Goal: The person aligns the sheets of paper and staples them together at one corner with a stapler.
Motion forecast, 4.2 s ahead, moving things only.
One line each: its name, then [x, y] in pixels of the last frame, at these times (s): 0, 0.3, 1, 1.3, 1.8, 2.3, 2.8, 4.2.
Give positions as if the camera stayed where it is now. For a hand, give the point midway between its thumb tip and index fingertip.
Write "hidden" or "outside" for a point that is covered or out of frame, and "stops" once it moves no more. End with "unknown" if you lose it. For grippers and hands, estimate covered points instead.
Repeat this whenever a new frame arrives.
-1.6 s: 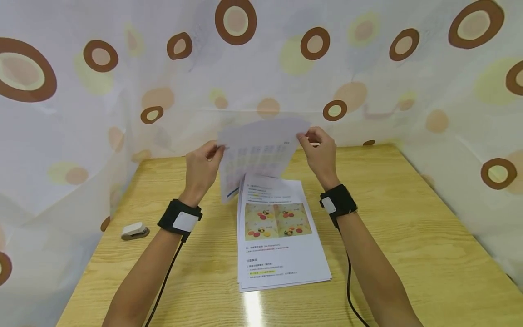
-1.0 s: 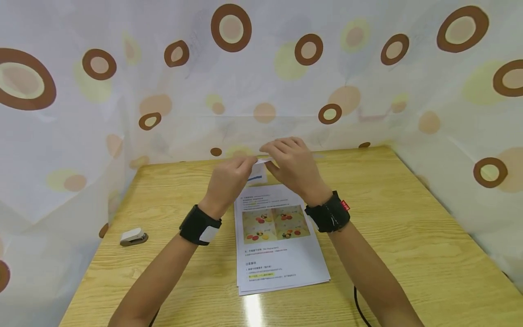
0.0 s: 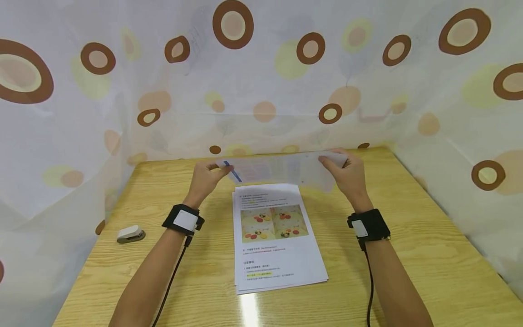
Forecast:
printed sheet with blue stripe: [279, 169] [279, 176] [282, 192] [287, 180] [284, 181] [276, 190] [275, 203] [277, 229]
left hand: [240, 168] [242, 160] [257, 165] [251, 169] [246, 165] [242, 162] [244, 171] [251, 194]
right hand: [325, 157] [334, 155] [303, 168] [311, 161] [317, 165] [308, 180] [306, 192] [311, 209]

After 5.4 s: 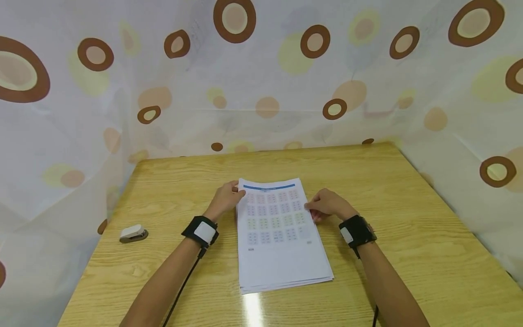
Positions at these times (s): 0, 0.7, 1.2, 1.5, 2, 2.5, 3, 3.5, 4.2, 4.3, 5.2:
printed sheet with blue stripe: [279, 228] [279, 228] [279, 228] [277, 228] [278, 230] [280, 229] [285, 216] [286, 186] [281, 174] stops
stack of printed papers: [279, 232] [279, 232] [279, 232] [278, 230] [279, 231] [280, 230] [285, 216] [286, 186] [281, 174] stops
left hand: [248, 185] [248, 190] [245, 194] [246, 201] [245, 201] [253, 205] [256, 190] [255, 177] stops
right hand: [312, 207] [307, 193] [312, 201] [312, 215] [311, 217] [314, 210] [318, 184] [321, 168] [316, 161] stops

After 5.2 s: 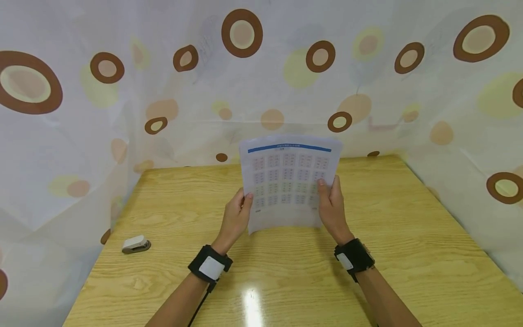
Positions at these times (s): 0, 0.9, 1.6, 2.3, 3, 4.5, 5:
printed sheet with blue stripe: [288, 185] [287, 184] [286, 207] [285, 230] stops
stack of printed papers: [288, 185] [287, 184] [286, 207] [285, 231] stops
small white stapler: [136, 244] [136, 244] [136, 244] [136, 244] [136, 244] [138, 240] [154, 233]
left hand: [260, 189] [259, 191] [261, 201] [262, 219] [204, 217] [149, 234] [164, 229]
right hand: [324, 176] [324, 177] [319, 190] [312, 210] stops

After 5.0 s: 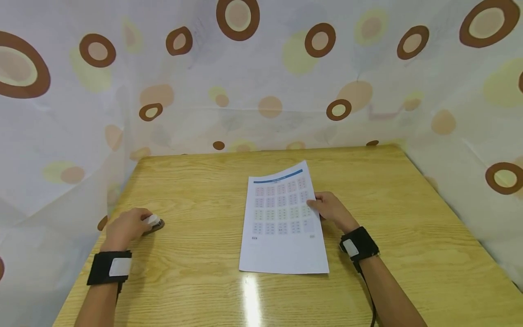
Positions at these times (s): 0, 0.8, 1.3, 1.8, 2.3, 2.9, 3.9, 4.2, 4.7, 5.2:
small white stapler: [152, 223] [181, 211] [196, 208] [206, 204] [215, 199] [227, 193] [238, 190] [240, 187] [246, 186] [248, 185]
left hand: [161, 219] [190, 207] [205, 204] [215, 201] [223, 197] [235, 193] [246, 189] [248, 186] [252, 184] [254, 185]

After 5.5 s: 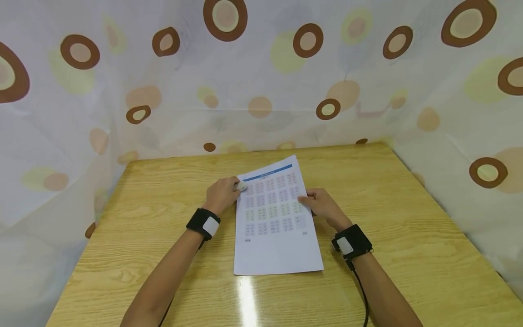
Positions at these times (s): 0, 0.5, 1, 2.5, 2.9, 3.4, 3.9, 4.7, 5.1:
small white stapler: [241, 186] [241, 184] [242, 188] hidden hidden hidden [243, 189] [238, 188] [229, 190]
left hand: [247, 185] [252, 182] [253, 171] [253, 169] [253, 172] [250, 166] [251, 187] [242, 187] [234, 188]
right hand: [301, 195] [301, 196] [301, 197] [299, 200] [300, 206] [300, 205] [311, 212] stops

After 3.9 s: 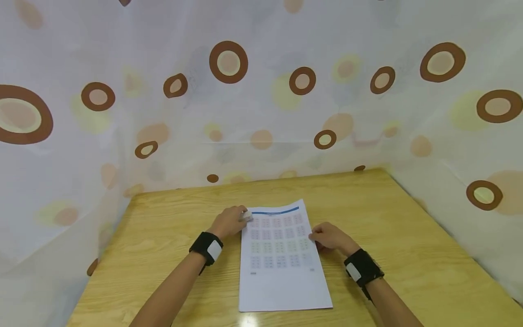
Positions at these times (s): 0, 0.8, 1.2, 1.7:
small white stapler: [246, 216] [241, 215] [232, 217] hidden
left hand: [254, 214] [245, 214] [237, 215] unknown

